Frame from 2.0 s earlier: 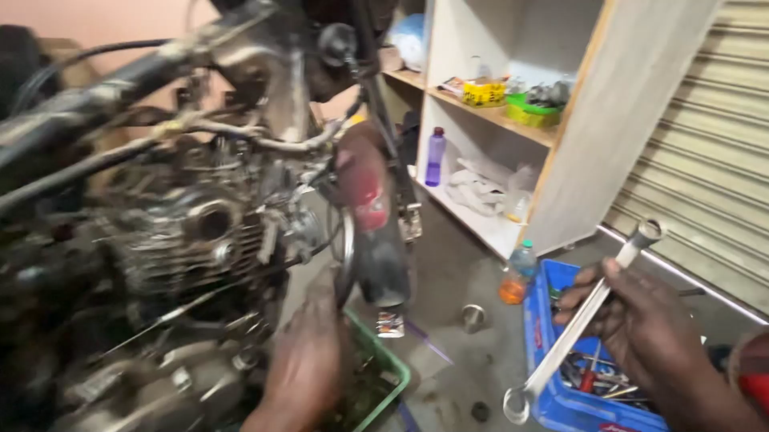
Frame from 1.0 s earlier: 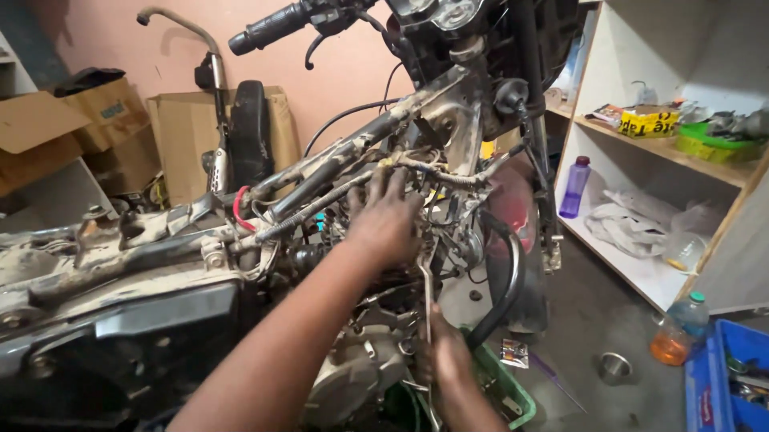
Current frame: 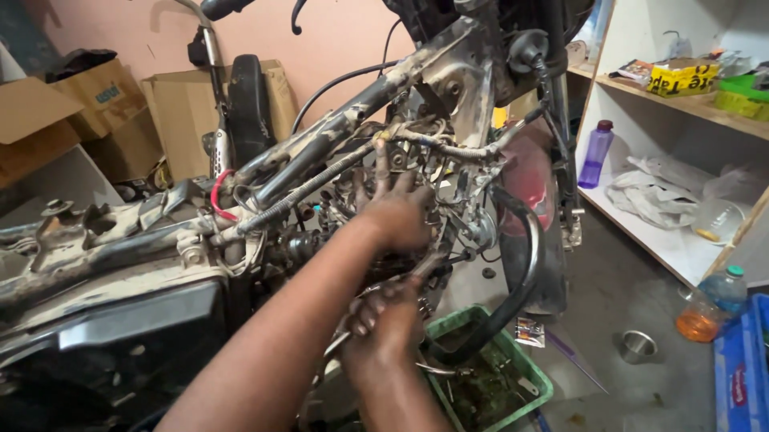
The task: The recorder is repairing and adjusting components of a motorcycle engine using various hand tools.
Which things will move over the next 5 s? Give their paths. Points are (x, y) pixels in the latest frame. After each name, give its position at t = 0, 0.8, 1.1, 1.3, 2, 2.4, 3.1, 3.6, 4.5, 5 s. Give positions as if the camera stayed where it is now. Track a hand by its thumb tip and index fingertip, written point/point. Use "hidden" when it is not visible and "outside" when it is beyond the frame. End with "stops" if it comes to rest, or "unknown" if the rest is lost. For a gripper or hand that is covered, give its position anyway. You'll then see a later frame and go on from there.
long silver ring spanner: (375, 307) (431, 314) (428, 320) (426, 320) (409, 320) (369, 315) (428, 316) (424, 321) (432, 320) (436, 319)
left hand: (424, 230)/(430, 187) (420, 245)/(438, 191) (420, 243)/(436, 194) (420, 246)/(435, 194) (424, 249)/(434, 189) (421, 252)/(427, 192) (423, 252)/(426, 191) (433, 256)/(435, 196) (424, 250)/(431, 193) (428, 257)/(431, 196)
right hand: (414, 278)/(387, 292) (435, 277)/(424, 306) (434, 278)/(417, 300) (433, 277)/(418, 305) (432, 270)/(406, 300) (415, 264)/(381, 276) (434, 260)/(428, 302) (439, 259)/(419, 285) (406, 244)/(380, 233) (441, 246)/(428, 275)

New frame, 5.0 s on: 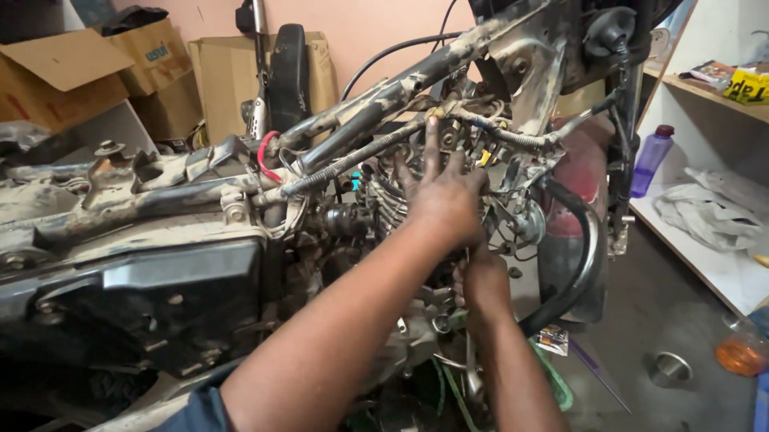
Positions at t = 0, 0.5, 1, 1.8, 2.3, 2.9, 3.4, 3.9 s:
long silver ring spanner: (469, 312) (424, 308) (436, 304) (418, 302) (407, 302) (437, 304) (460, 306) (460, 303)
left hand: (474, 245)/(481, 183) (466, 240)/(477, 187) (457, 231)/(469, 177) (454, 225)/(475, 174) (460, 237)/(480, 181) stops
right hand: (482, 238)/(464, 265) (472, 243)/(451, 258) (456, 244)/(435, 257) (445, 233)/(415, 217) (460, 244)/(439, 259) (470, 249)/(450, 279) (477, 235)/(459, 274) (478, 235)/(461, 270)

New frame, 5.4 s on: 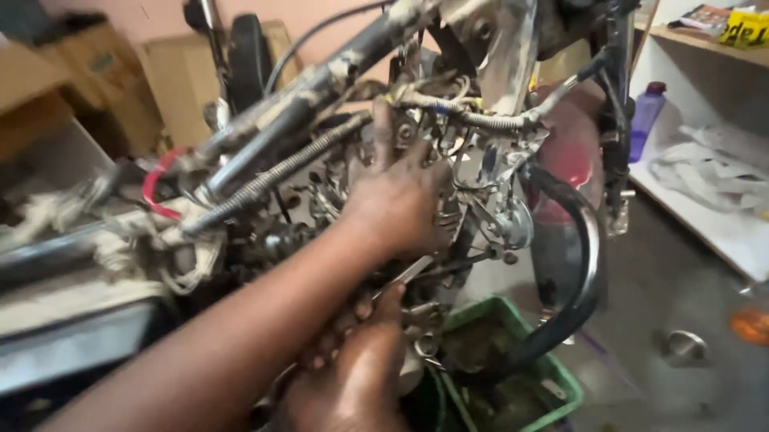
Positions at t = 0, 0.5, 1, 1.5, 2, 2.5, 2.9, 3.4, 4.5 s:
long silver ring spanner: (367, 306) (375, 300) (429, 320) (421, 318) (417, 321) (402, 325) (406, 327) (398, 325) hidden
left hand: (432, 240)/(438, 168) (439, 238)/(435, 170) (418, 237)/(429, 175) (408, 238)/(426, 172) (417, 240)/(431, 174) (420, 233)/(428, 175) (413, 228)/(444, 170) (431, 240)/(446, 191) (437, 239)/(451, 191)
right hand: (401, 289)/(363, 312) (402, 280)/(368, 312) (441, 292)/(429, 340) (425, 344)/(412, 378) (422, 306)/(405, 345) (414, 309)/(393, 347) (425, 305)/(402, 340) (427, 286)/(401, 323) unknown

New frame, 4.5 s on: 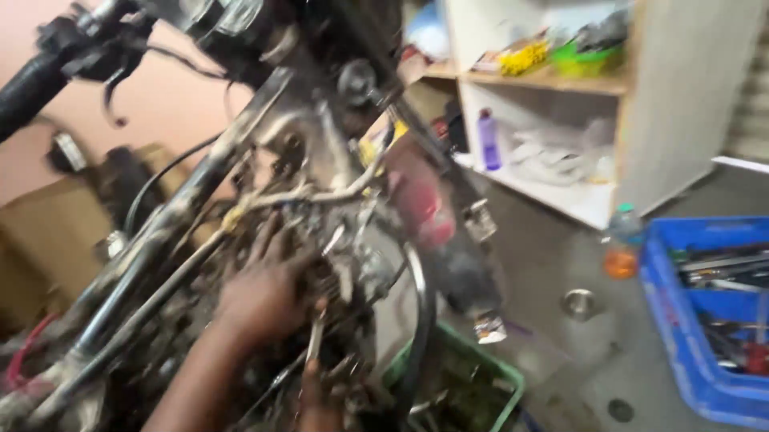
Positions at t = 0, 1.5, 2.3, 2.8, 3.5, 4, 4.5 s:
long silver ring spanner: hidden outside (597, 411) hidden hidden hidden hidden
left hand: (322, 315)/(322, 263) (284, 361)/(294, 325) outside unknown

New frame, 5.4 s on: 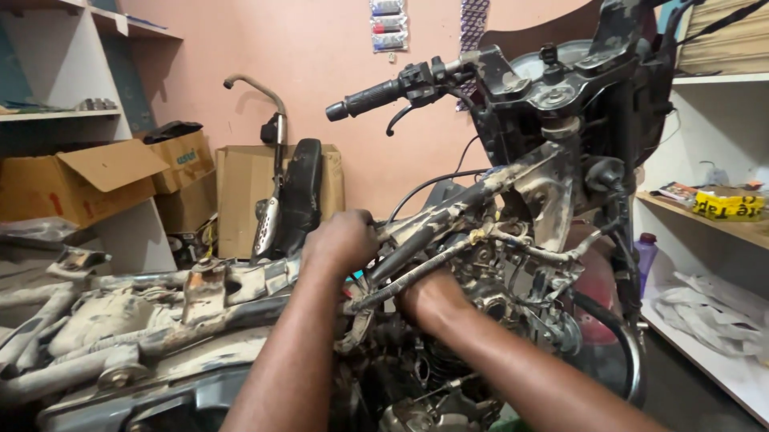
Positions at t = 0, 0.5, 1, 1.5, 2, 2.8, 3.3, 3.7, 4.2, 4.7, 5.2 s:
small brass-tipped plug on a wire: hidden hidden hidden hidden hidden hidden hidden (426, 290) (475, 305) (571, 342) (519, 323)
right hand: (400, 278)/(391, 267) (406, 272)/(402, 263) (400, 280)/(395, 268) (428, 301)/(424, 290) (418, 293)/(416, 277) (429, 287)/(438, 285) (453, 285)/(452, 276) (435, 297)/(430, 285) (473, 312)/(462, 294) (594, 330)/(574, 314) (508, 326)/(526, 314)

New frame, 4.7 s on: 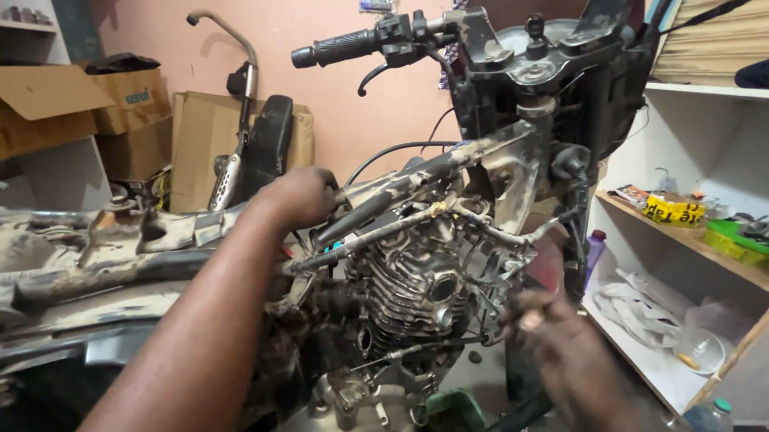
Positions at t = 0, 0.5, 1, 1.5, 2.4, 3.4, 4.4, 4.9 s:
small brass-tipped plug on a wire: (514, 319) (467, 298) (480, 304) (456, 311) (454, 311) (453, 312) hidden hidden
right hand: (537, 309)/(521, 293) (456, 300)/(475, 290) (497, 294)/(491, 295) (474, 315)/(472, 305) (450, 323)/(461, 308) (464, 330)/(466, 330) (467, 241)/(451, 268) (424, 240)/(438, 243)

